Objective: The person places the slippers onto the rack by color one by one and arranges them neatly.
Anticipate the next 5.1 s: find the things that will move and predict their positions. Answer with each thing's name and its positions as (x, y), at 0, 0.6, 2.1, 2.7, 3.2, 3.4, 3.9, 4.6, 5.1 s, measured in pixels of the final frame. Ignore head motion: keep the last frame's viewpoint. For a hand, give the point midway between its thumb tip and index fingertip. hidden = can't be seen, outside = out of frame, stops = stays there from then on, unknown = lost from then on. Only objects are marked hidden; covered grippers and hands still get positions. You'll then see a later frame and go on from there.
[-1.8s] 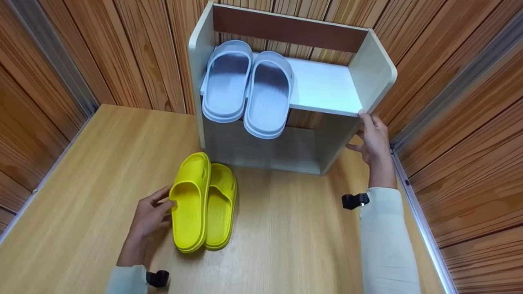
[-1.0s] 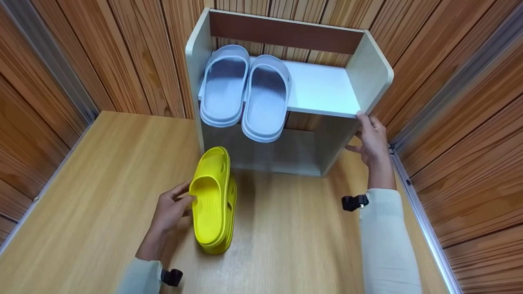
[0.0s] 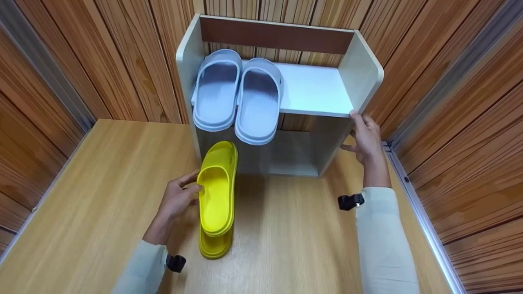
yellow slipper: (217, 188) (228, 176) (246, 166) (252, 168) stops
left hand: (204, 178) (217, 166) (236, 158) (242, 158) (245, 159) (246, 159) (249, 162) (247, 158) (245, 152)

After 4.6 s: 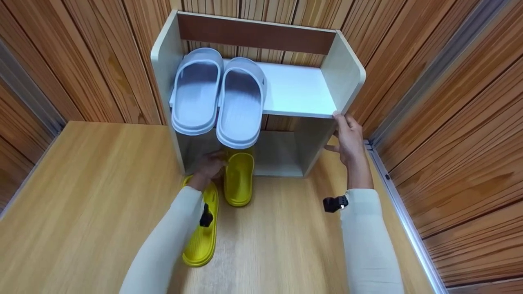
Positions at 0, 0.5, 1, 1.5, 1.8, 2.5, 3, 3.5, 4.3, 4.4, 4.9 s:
left hand: (230, 160) (228, 154) (227, 156) (226, 164) (224, 175) (209, 203) (198, 218) (197, 225) (187, 232) stops

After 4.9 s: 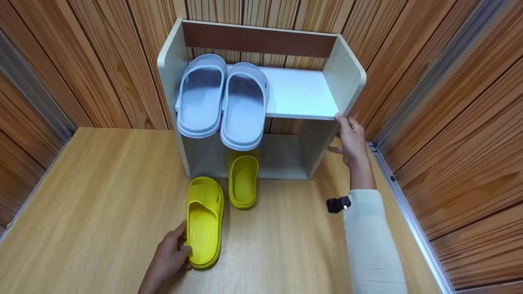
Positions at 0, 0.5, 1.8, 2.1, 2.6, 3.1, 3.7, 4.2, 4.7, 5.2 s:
yellow slipper: (204, 221) (210, 214) (259, 196) (263, 189) (272, 180) (274, 174) (275, 171) (273, 169) (274, 170) hidden
left hand: (190, 235) (198, 230) (245, 208) (252, 201) (260, 192) (265, 183) (266, 178) stops

